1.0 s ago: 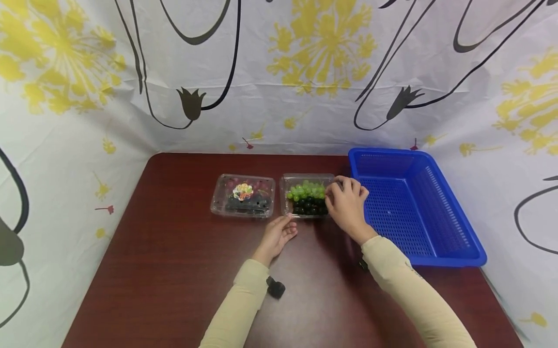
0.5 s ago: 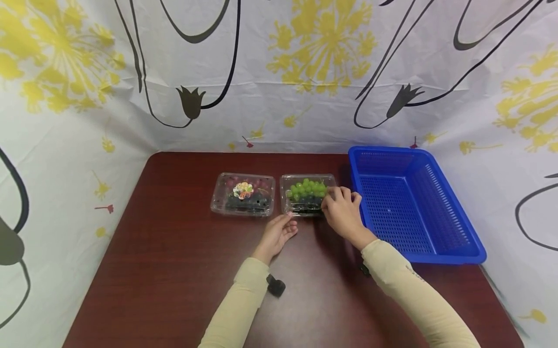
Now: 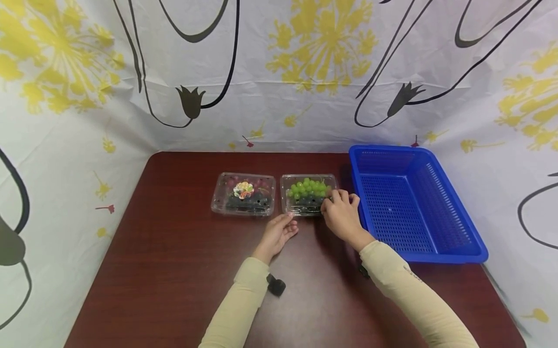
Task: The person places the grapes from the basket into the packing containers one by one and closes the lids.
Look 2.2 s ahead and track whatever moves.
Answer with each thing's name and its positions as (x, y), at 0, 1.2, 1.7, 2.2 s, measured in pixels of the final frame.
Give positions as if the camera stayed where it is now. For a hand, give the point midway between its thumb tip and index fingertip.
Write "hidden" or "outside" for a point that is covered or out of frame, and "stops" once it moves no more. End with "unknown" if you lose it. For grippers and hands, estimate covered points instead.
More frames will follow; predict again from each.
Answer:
right hand: (330, 211) (347, 210) stops

